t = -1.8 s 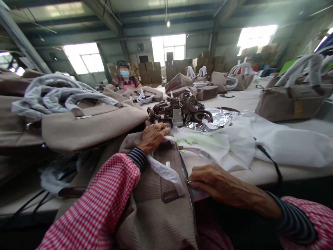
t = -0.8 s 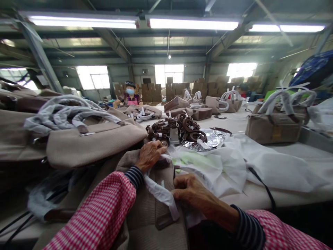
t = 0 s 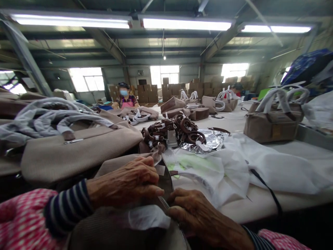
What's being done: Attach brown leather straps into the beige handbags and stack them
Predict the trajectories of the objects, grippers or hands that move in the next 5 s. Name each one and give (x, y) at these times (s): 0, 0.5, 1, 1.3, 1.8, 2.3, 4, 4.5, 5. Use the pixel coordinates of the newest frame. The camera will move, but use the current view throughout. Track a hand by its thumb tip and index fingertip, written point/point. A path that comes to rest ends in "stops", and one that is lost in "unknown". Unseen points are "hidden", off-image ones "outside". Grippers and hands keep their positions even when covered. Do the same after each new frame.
beige ribbed zip handbag: (135, 215) (136, 206) (138, 205) (136, 213) (140, 220) (137, 232) (142, 194) (129, 248) (133, 196)
left hand: (167, 193)/(153, 200) (153, 202)/(145, 205) (151, 202)/(144, 206) (155, 202)/(145, 206) (156, 206)/(151, 207) (154, 210)/(148, 209) (145, 178)/(155, 179) (144, 177)/(144, 181) (141, 175)/(140, 178)
right hand: (172, 224)/(167, 223) (178, 164)/(180, 165) (183, 166)/(185, 169) (200, 185)/(210, 192) (195, 165)/(197, 168) (185, 168)/(186, 172) (162, 205)/(163, 200) (164, 188)/(162, 194) (156, 183)/(151, 186)

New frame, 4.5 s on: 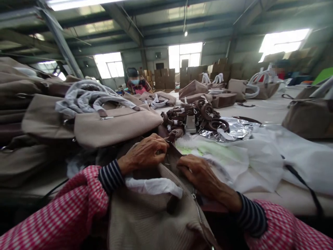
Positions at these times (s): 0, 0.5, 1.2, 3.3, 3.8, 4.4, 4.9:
beige ribbed zip handbag: (153, 205) (155, 169) (157, 189) (159, 200) (157, 198) (155, 195) (160, 201)
left hand: (164, 154)/(164, 158) (162, 153)/(161, 155) (166, 159)/(169, 155) (179, 190)/(173, 180) unknown
right hand: (182, 167)/(180, 172) (174, 162)/(170, 164) unknown

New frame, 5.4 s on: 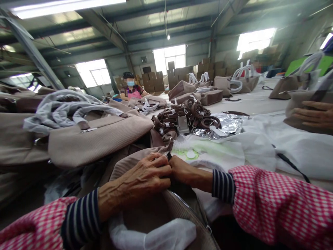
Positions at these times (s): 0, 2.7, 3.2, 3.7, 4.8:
beige ribbed zip handbag: (156, 212) hidden (154, 182) (160, 206) (154, 208)
coiled brown leather strap: hidden hidden (175, 121) hidden (193, 156)
right hand: (166, 179)/(169, 177) (151, 120)/(152, 115) (182, 118)/(183, 119) unknown

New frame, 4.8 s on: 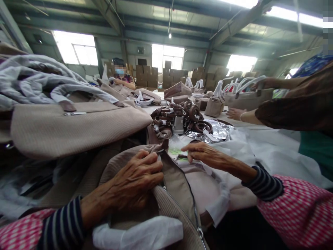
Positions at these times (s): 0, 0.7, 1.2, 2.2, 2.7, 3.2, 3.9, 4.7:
beige ribbed zip handbag: (148, 208) (149, 210) (147, 212) (145, 214) (148, 214) (155, 193) (149, 214) (153, 216)
left hand: (152, 187)/(154, 188) (151, 187)/(155, 186) (153, 188)/(161, 184) (158, 192)/(169, 178) (154, 190)/(167, 175) (149, 179)/(169, 171) (165, 170)/(169, 169) (167, 181)/(162, 178)
right hand: (189, 154)/(183, 157) (186, 152)/(186, 155) (183, 173)/(166, 153) (160, 155)/(159, 138) (160, 160)/(159, 141) (160, 169)/(160, 138) (165, 157)/(160, 138) (192, 174)/(192, 181)

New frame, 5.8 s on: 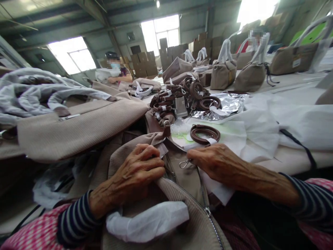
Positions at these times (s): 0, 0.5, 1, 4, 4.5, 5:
beige ribbed zip handbag: (159, 201) (160, 207) (163, 221) (161, 204) (164, 206) (157, 206)
left hand: (153, 170)/(163, 177) (174, 173)/(164, 189) (177, 182)/(168, 179) unknown
right hand: (199, 158)/(196, 166) (197, 170)/(196, 178) (201, 169)/(199, 177) (200, 169)/(193, 176) (186, 148)/(190, 153) (177, 148)/(178, 151)

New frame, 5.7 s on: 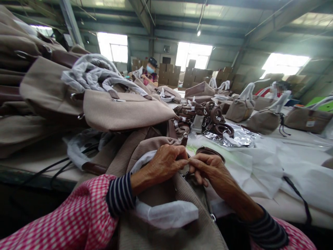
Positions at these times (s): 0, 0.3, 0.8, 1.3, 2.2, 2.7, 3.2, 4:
beige ribbed zip handbag: (166, 198) (168, 198) (170, 188) (173, 185) (174, 197) (174, 186) (182, 188) (174, 184)
coiled brown leather strap: (210, 154) (210, 154) (210, 154) (210, 154) (221, 147) hidden hidden hidden
left hand: (187, 163)/(185, 165) (184, 163)/(184, 165) (183, 163)/(183, 166) (183, 163)/(179, 168) (171, 166)/(177, 180) (179, 161)/(188, 167) (185, 150)/(191, 159) (193, 158)/(199, 148)
right hand: (190, 160)/(190, 171) (187, 160)/(189, 171) (191, 161)/(192, 166) (190, 165)/(190, 168) (221, 156)/(223, 160) (183, 183)/(189, 185) (187, 172)/(195, 173) (206, 186)/(204, 189)

